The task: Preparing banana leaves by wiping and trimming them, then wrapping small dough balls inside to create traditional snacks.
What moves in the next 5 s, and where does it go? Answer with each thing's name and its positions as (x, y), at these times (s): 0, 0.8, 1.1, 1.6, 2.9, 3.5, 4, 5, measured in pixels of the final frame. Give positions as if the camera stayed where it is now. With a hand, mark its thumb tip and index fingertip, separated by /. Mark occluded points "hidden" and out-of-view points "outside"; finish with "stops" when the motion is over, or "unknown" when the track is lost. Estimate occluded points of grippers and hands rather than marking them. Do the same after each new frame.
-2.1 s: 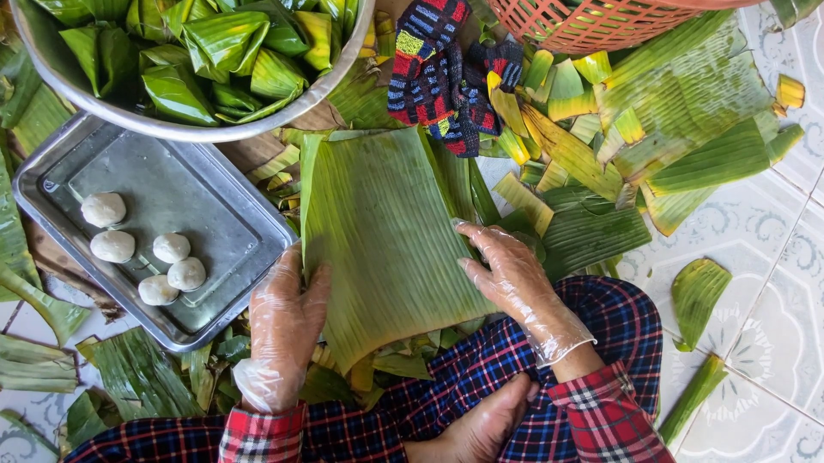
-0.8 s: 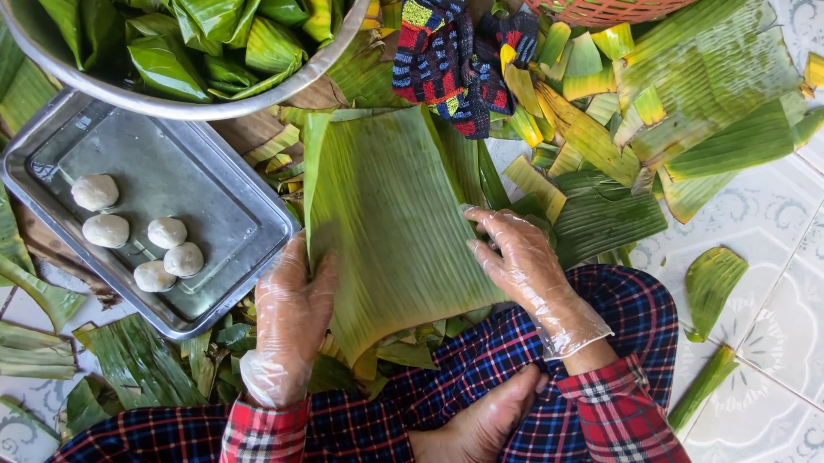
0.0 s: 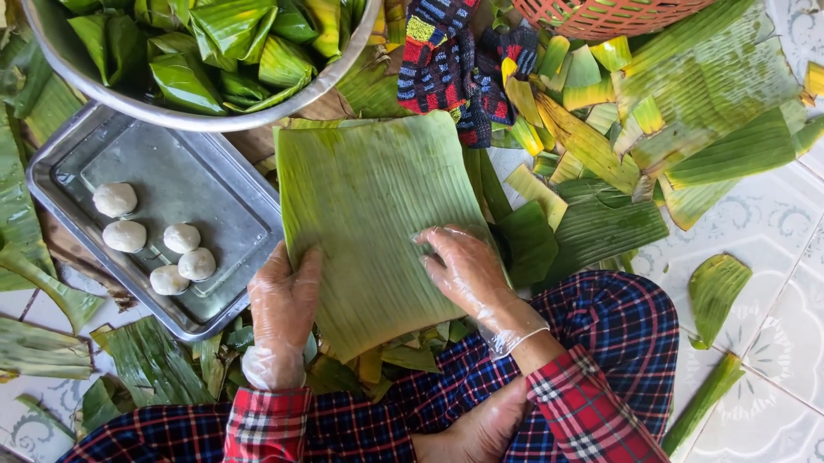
wide banana leaf piece: (377, 231) (387, 230) (392, 230) (393, 231) (358, 258) (264, 278) (349, 232) (357, 239)
narrow banana leaf strip: hidden hidden hidden hidden (429, 164) (428, 208) (381, 155) (378, 251)
left hand: (314, 253)/(311, 243) (322, 253)/(320, 251) (327, 252)/(324, 250) (331, 260)/(324, 250) (298, 289)/(300, 292) (247, 335)/(244, 316) (353, 292)/(356, 275) (339, 268)/(339, 238)
right hand: (429, 263)/(419, 243) (433, 257)/(426, 232) (435, 257)/(427, 225) (437, 261)/(428, 227) (432, 246)/(431, 239) (471, 215)/(486, 171) (456, 229)/(443, 196) (412, 272)/(411, 259)

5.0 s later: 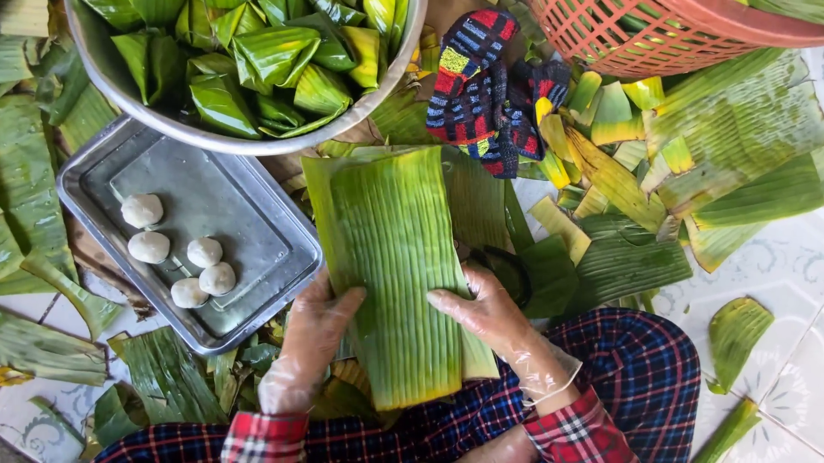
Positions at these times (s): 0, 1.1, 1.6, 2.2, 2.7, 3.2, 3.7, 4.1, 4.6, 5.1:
wide banana leaf piece: (380, 264) (359, 272) (343, 275) (347, 277) (354, 277) (353, 277) (353, 277) (358, 274) stops
narrow banana leaf strip: (399, 277) (395, 338) (385, 343) (385, 350) (387, 353) stops
left hand: (361, 293)/(362, 261) (378, 345)/(364, 281) (371, 311)/(355, 271) (377, 310)/(366, 267) (376, 309)/(359, 266) (375, 308)/(362, 269) (376, 306)/(363, 269) (376, 305)/(364, 271) (377, 306)/(367, 276) (383, 304)/(363, 273)
right hand: (432, 301)/(431, 285) (446, 302)/(409, 267) (445, 319)/(402, 276) (414, 338)/(400, 278) (414, 340)/(398, 294) (420, 332)/(395, 296) (421, 332)/(393, 299) (416, 331)/(395, 299) stops

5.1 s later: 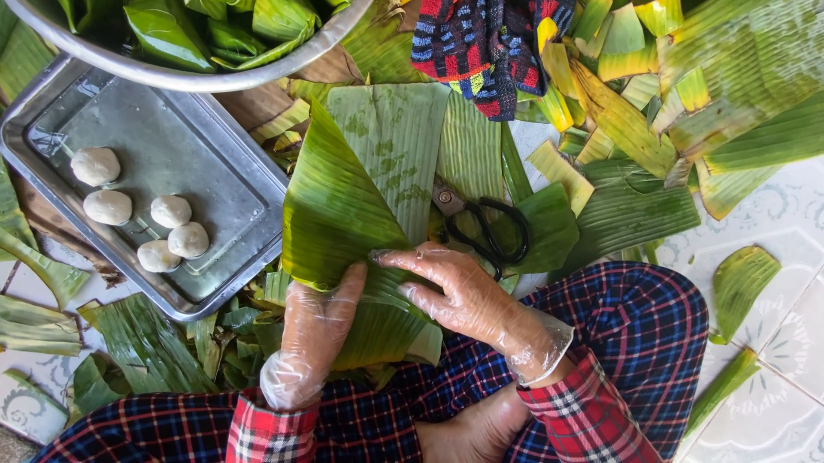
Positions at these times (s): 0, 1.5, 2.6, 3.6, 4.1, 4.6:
wide banana leaf piece: (342, 231) (345, 230) (340, 234) (333, 237) (383, 271) (393, 257)
narrow banana leaf strip: (373, 318) (376, 315) (390, 317) (395, 314) (401, 330) (385, 308)
left hand: (367, 264)/(344, 232) (372, 258)/(351, 225) (379, 288)/(369, 241) (335, 304)/(359, 287) (379, 308)/(388, 264) (384, 302)/(402, 281)
right hand: (403, 285)/(377, 253) (404, 284)/(380, 252) (431, 285)/(406, 221) (448, 277)/(397, 231) (477, 288)/(418, 274) (445, 314)/(433, 296)

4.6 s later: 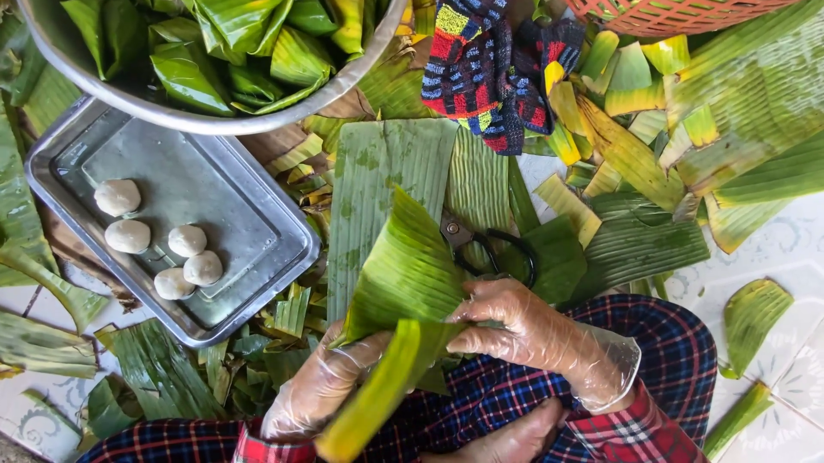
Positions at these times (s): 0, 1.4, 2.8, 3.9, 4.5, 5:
wide banana leaf piece: (402, 289) (430, 276) (439, 300) (441, 299) (442, 315) (405, 377)
left hand: (392, 335)/(410, 312) (431, 334)/(393, 273) (393, 312)/(394, 284) (381, 306)/(388, 299) (377, 311)/(380, 301) (375, 312)/(376, 302)
right hand: (452, 349)/(441, 330) (448, 313)/(452, 247) (438, 316)/(432, 284) (440, 315)/(442, 288) (454, 315)/(443, 290) (409, 392)/(385, 356)

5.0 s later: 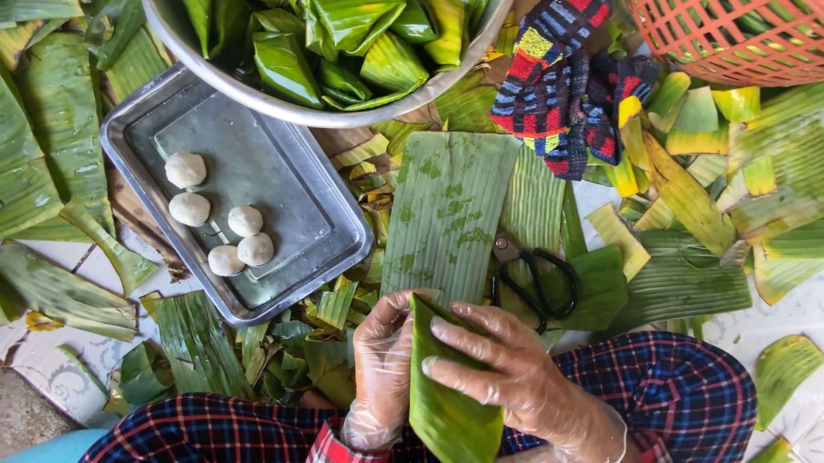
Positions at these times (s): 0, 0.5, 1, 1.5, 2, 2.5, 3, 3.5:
wide banana leaf piece: (451, 382) (448, 364) (437, 372) (436, 351) (428, 347) (467, 314) (421, 286) (380, 291)
black-handled scissors: (530, 274) (530, 274) (530, 274) (530, 274) (530, 274) (530, 274) (512, 276) (551, 351)
left hand: (423, 314)/(424, 304) (411, 303)/(428, 302) (423, 312)/(423, 282) (145, 229)/(234, 183) unknown
right hand: (456, 397)/(437, 359) (454, 361)/(429, 347) (455, 390)/(426, 337) (454, 340)/(450, 320) (448, 334)/(449, 308) (459, 347)/(464, 338) (543, 292)/(534, 262) (557, 402)/(544, 356)

